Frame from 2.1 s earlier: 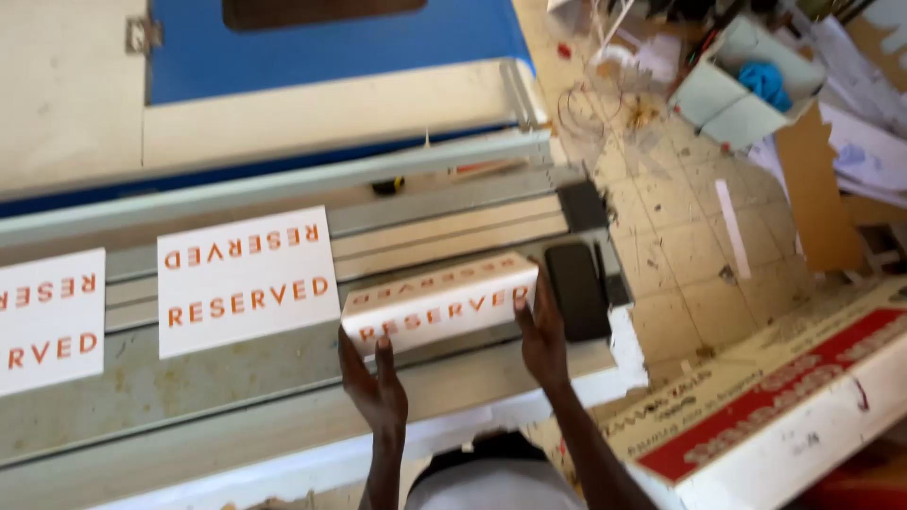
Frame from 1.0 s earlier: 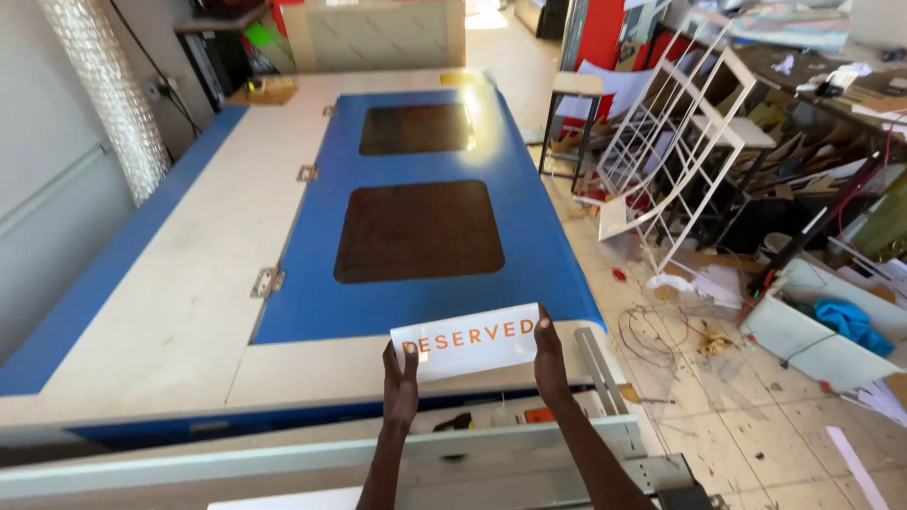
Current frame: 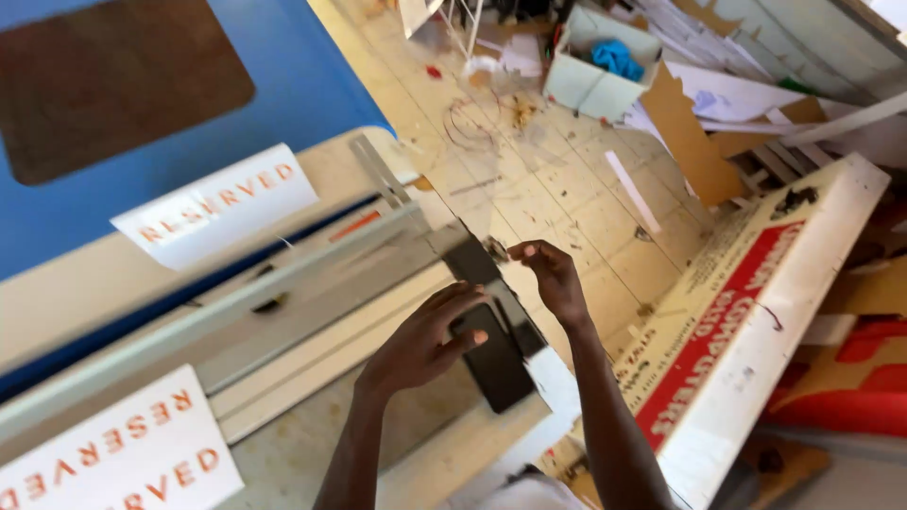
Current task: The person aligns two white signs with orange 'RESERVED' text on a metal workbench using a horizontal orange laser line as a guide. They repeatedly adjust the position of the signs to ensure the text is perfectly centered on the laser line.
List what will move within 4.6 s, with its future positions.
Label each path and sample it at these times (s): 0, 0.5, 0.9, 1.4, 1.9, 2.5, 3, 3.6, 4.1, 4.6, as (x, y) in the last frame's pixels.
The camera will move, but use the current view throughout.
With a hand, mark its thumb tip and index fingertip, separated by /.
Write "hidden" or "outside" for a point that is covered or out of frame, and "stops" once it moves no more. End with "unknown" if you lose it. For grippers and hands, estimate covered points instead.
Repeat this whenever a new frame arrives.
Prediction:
flat white RESERVED sign: (113, 460) (113, 460) (113, 460) (113, 460) (113, 460) (172, 442) (193, 447) (182, 473) (180, 474) (198, 458)
left hand: (482, 335)/(487, 296) (528, 308)/(521, 277) (524, 315)/(516, 286) (460, 365)/(440, 335) outside/(307, 428) outside outside outside outside outside
right hand: (526, 246)/(509, 248) (510, 278)/(501, 291) (519, 266)/(500, 290) (487, 285)/(477, 292) outside/(270, 509) (218, 442)/(206, 434) (220, 439)/(219, 428) stops

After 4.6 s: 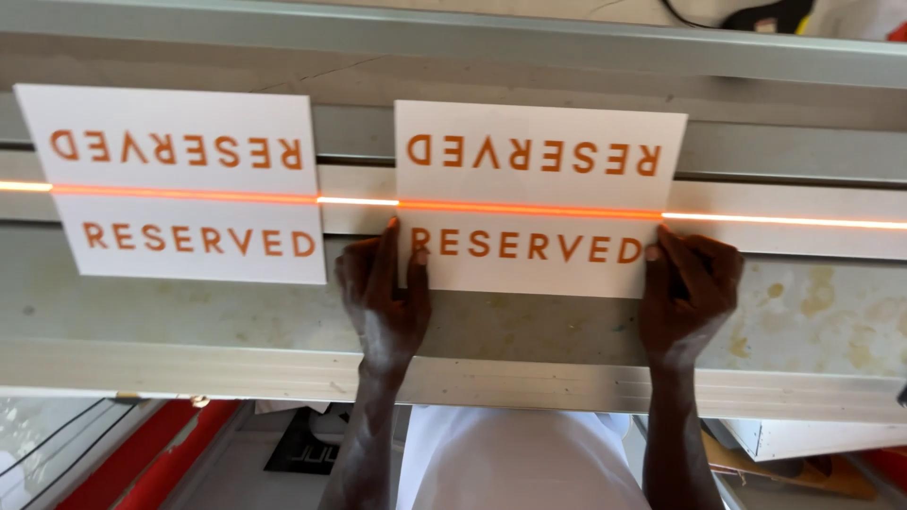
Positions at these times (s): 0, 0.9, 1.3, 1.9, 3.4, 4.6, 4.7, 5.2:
flat white RESERVED sign: (533, 204) (539, 203) (536, 200) (529, 204) (524, 178) stops
left hand: (419, 250)/(395, 222) (412, 251)/(390, 222) (411, 250)/(390, 221) (417, 253)/(398, 228) (419, 259)/(394, 233) stops
right hand: (652, 246)/(664, 228) (655, 245)/(665, 229) (655, 244)/(664, 229) (687, 250)/(681, 232) (675, 263)/(673, 246) (674, 265)/(668, 250) stops

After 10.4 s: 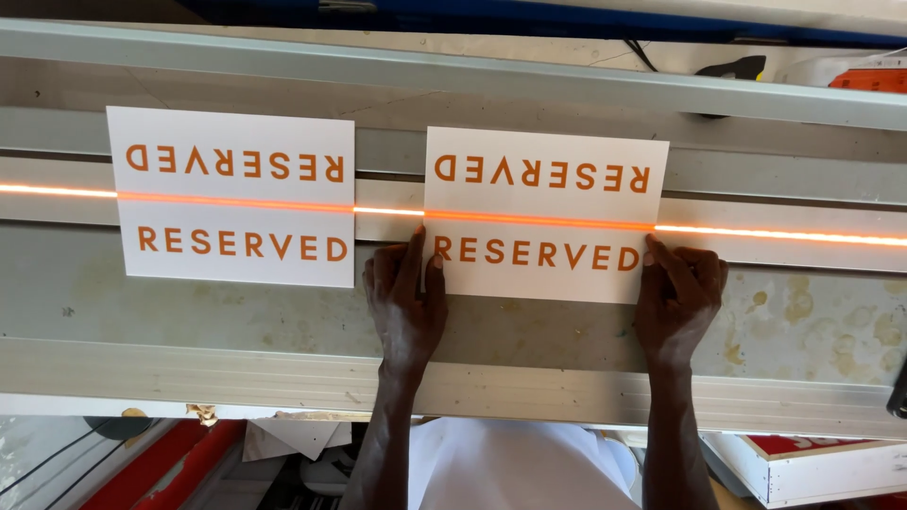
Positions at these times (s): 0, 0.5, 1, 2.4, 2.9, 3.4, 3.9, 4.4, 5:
left hand: (433, 257)/(424, 231) (435, 256)/(428, 231) (441, 259)/(429, 231) (571, 304)/(556, 241) (569, 303)/(554, 243) stops
right hand: (658, 256)/(652, 241) (657, 255)/(650, 241) (658, 257)/(651, 239) (659, 253)/(653, 238) (662, 253)/(669, 251) (654, 253)/(666, 268) stops

